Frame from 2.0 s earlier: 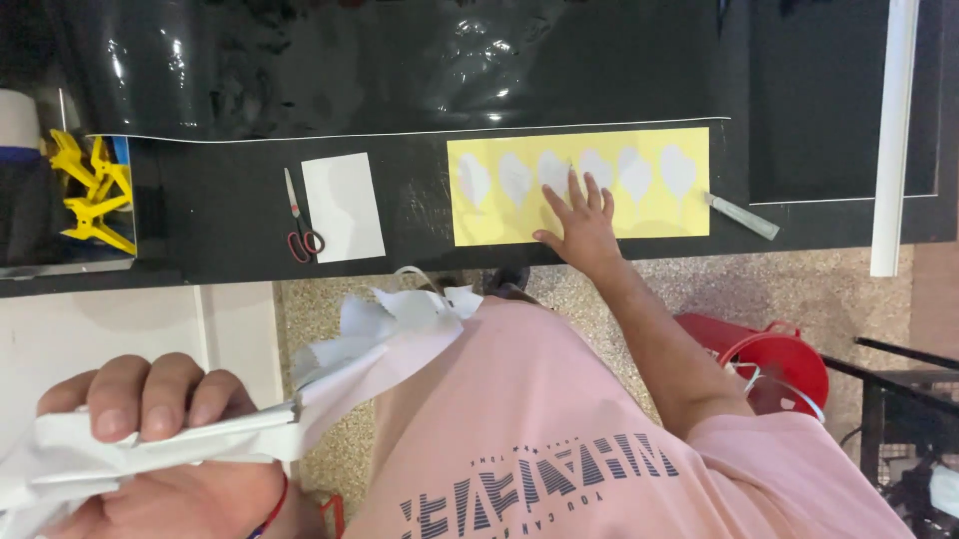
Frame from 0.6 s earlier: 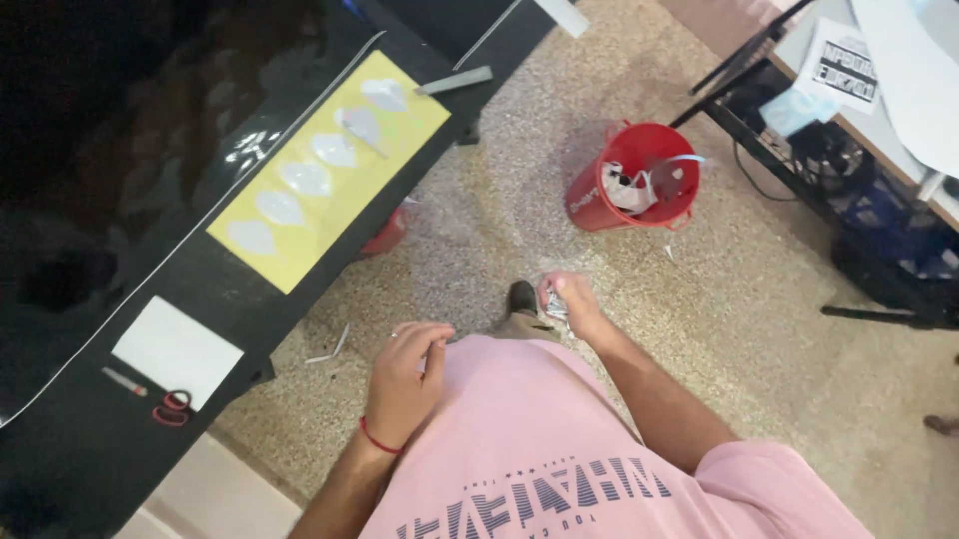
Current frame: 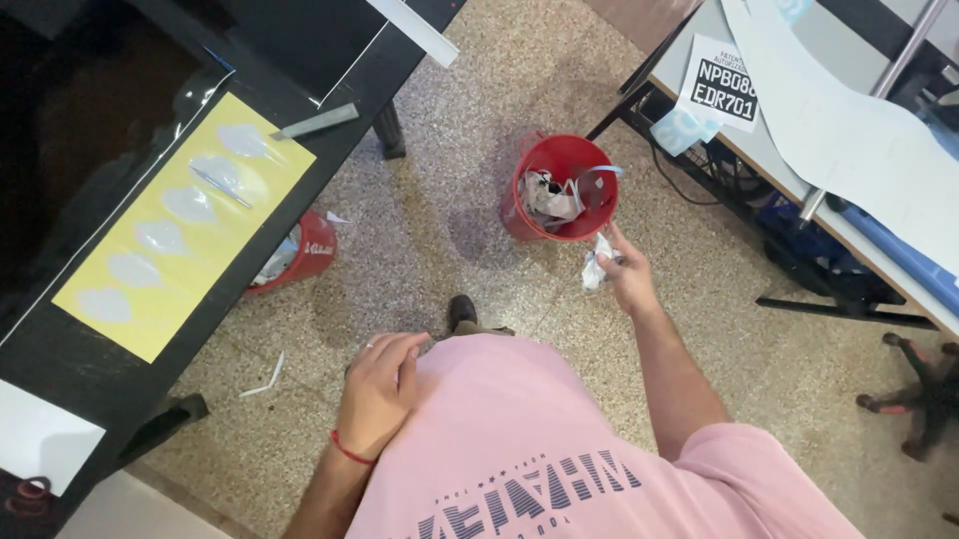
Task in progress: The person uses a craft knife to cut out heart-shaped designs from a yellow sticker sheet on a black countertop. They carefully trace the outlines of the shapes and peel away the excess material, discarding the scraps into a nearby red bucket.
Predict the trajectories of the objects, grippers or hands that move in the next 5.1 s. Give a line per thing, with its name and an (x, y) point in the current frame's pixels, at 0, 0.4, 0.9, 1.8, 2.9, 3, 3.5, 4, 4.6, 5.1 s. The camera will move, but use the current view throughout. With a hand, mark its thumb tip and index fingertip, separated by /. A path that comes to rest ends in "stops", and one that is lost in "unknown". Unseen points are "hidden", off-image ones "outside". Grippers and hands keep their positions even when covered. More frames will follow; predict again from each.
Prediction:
large crumpled white vinyl scrap: (596, 264) (625, 211) (590, 183) hidden hidden hidden hidden hidden hidden hidden
silver craft knife: (220, 184) (220, 184) (220, 184) (220, 184) (105, 277) (96, 288) (149, 295) (141, 299) (128, 304) (130, 299)
left hand: (411, 351)/(427, 339) (401, 344)/(419, 327) (392, 336)/(413, 318) (183, 335)/(166, 324) (149, 324)/(134, 321) (133, 324)/(120, 321) (103, 321)/(90, 310) stops
right hand: (598, 257)/(611, 225) (612, 200)/(616, 190) (613, 169)/(643, 150) (253, 228)/(246, 215) (73, 278)/(84, 282) (71, 299)/(64, 291) (127, 303)/(127, 297) (123, 303)/(122, 303) (110, 306)/(113, 307) (110, 301)/(116, 304)

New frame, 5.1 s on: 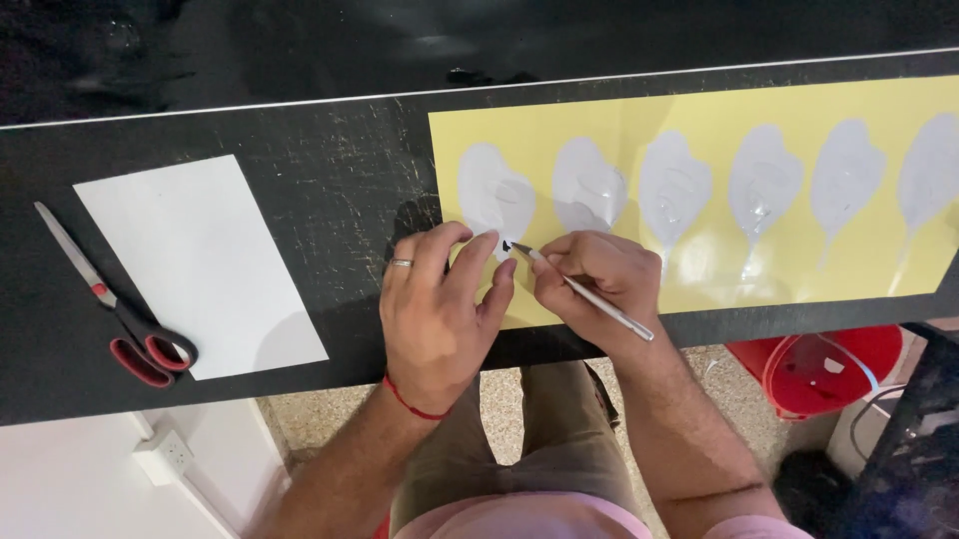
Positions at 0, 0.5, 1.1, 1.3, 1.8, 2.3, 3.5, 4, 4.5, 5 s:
silver craft knife: (583, 292) (588, 295) (585, 288) (581, 285) (582, 287) (597, 283) (567, 206) stops
left hand: (506, 256)/(492, 237) (510, 253)/(503, 235) (509, 266)/(511, 248) (512, 267)/(514, 246) (510, 270)/(514, 237) (516, 256)/(513, 229) (516, 246)/(483, 182) stops
right hand: (543, 253)/(560, 283) (545, 259)/(558, 280) (540, 248)/(554, 271) (542, 247)/(553, 269) (543, 247)/(554, 271) (556, 248)/(567, 269) (508, 187)/(530, 196) (506, 196)/(532, 201) stops

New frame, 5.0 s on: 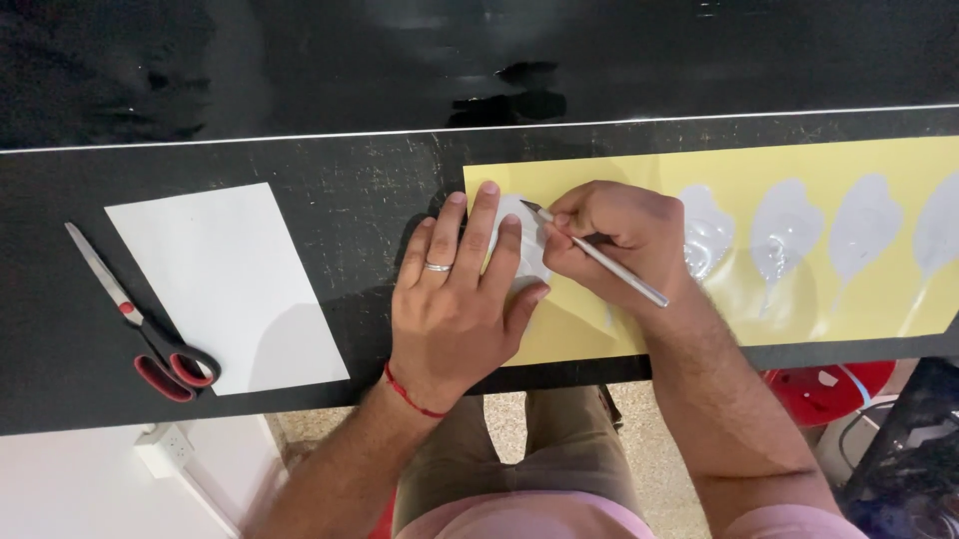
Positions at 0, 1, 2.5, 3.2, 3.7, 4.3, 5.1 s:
silver craft knife: (595, 253) (597, 258) (612, 265) (625, 244) (621, 246) (619, 244) (616, 272)
small white heart-shaped vinyl piece: (529, 240) (521, 249) (528, 262) (522, 265) (514, 302) (513, 344) (548, 337)
left hand: (550, 287)/(515, 220) (520, 187)/(504, 191) (530, 275)/(523, 239) (524, 312)/(518, 291) (512, 336)/(514, 336) (516, 394)/(494, 390) (546, 328)/(550, 346)
right hand: (536, 237)/(564, 244) (534, 240)/(566, 243) (550, 241)/(570, 254) (562, 223)/(580, 232) (561, 224)/(579, 233) (564, 228)/(581, 236) (564, 230)/(578, 251)

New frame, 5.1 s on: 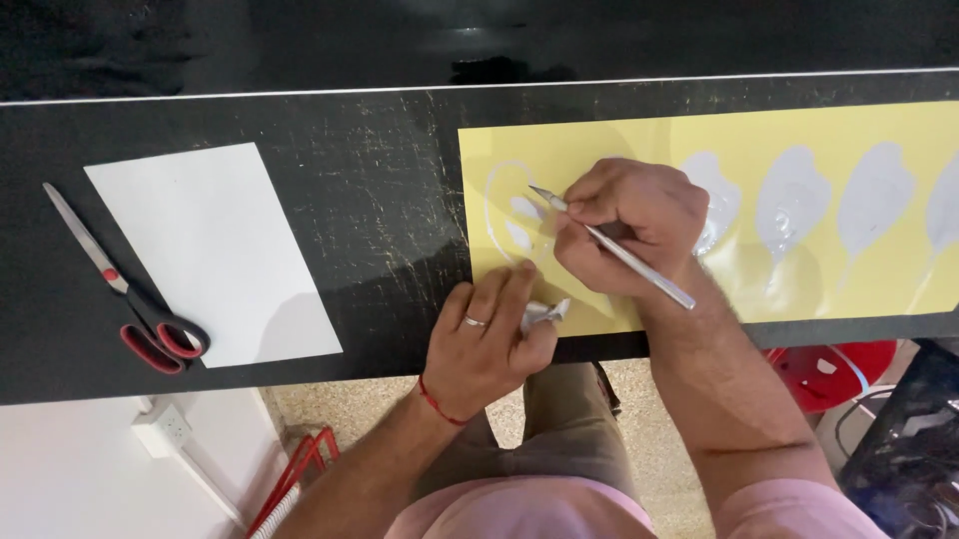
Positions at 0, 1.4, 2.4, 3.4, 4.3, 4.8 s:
silver craft knife: (614, 247) (631, 279) (621, 272) (600, 173) stops
left hand: (542, 305)/(545, 323) (542, 249)/(540, 227) (539, 229)/(537, 219) (547, 235)/(526, 217) stops
right hand: (562, 204)/(576, 225) (573, 249)/(600, 256) (577, 232)/(596, 254) (541, 197)/(538, 194) (535, 201)/(539, 200) (534, 201)/(537, 200)

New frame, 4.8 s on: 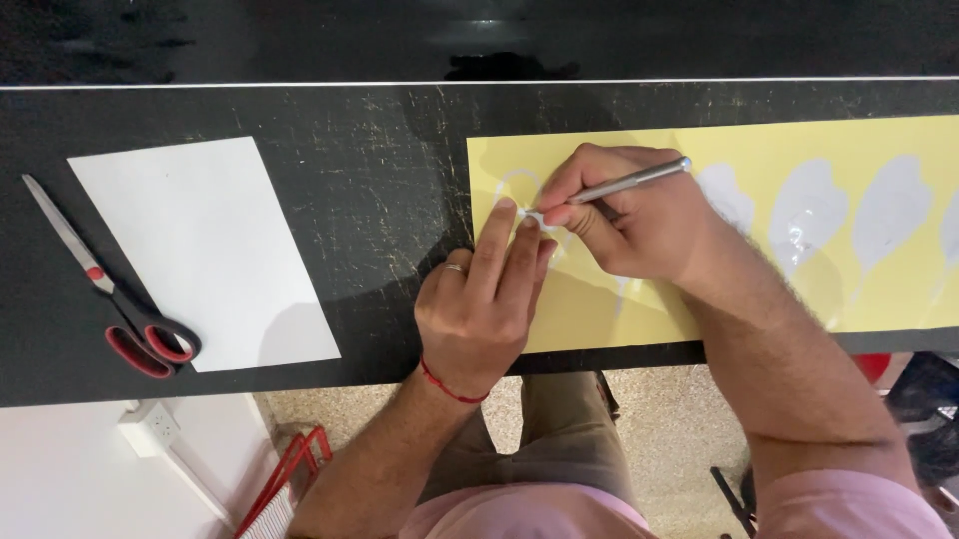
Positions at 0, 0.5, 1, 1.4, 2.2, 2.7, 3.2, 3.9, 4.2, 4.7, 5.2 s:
silver craft knife: (611, 187) (614, 186) (620, 183) (650, 154) (617, 248) (610, 252) (615, 251) (618, 254) (639, 235) (645, 225) (627, 220)
left hand: (554, 245)/(531, 223) (555, 245)/(533, 224) (554, 241)/(537, 220) (576, 271)/(527, 268) (469, 304)/(516, 267) (507, 286)/(528, 247) (511, 279)/(527, 245) (513, 273)/(510, 238) (517, 255)/(527, 245) (504, 254)/(511, 246) (502, 295)/(522, 300)
right hand: (545, 209)/(547, 206) (547, 211)/(554, 211) (554, 215)/(560, 216) (576, 198)/(578, 195) (538, 260)/(564, 256) (533, 257)/(583, 261) (536, 253)/(587, 262) (540, 254)/(574, 277) (558, 244)/(583, 256) (567, 241)/(582, 250) (542, 220)/(540, 229)

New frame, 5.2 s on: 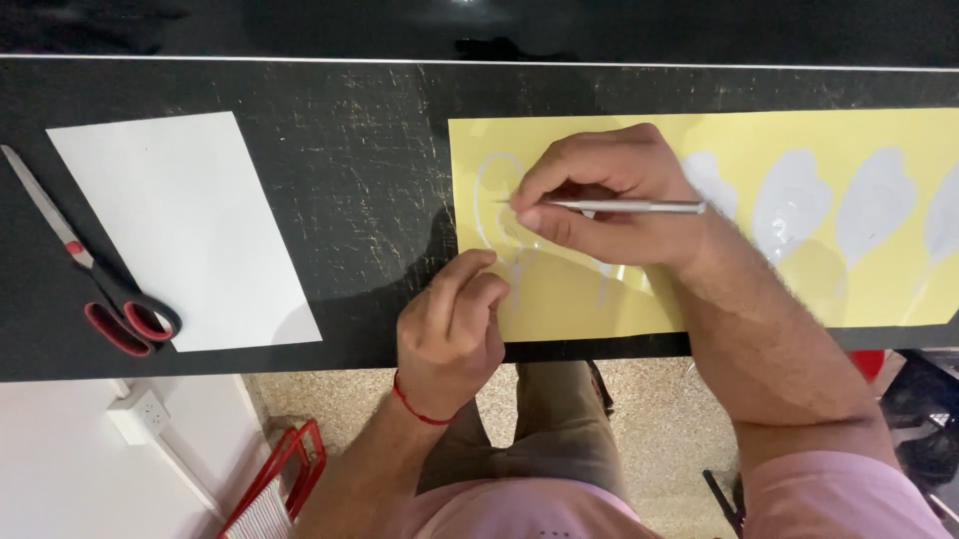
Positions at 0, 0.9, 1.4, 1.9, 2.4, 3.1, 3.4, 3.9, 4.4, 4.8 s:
silver craft knife: (604, 205) (545, 206) (681, 209) (883, 468) outside outside outside outside outside outside
small white heart-shaped vinyl piece: hidden hidden hidden (445, 331) outside outside outside hidden hidden hidden
left hand: (484, 281)/(503, 286) (511, 292)/(510, 302) (475, 290)/(482, 276) (471, 303)/(475, 284) outside outside unknown
right hand: (521, 204)/(519, 213) (506, 222)/(486, 200) (590, 223)/(602, 217) (718, 417)/(758, 401) outside outside outside outside outside outside

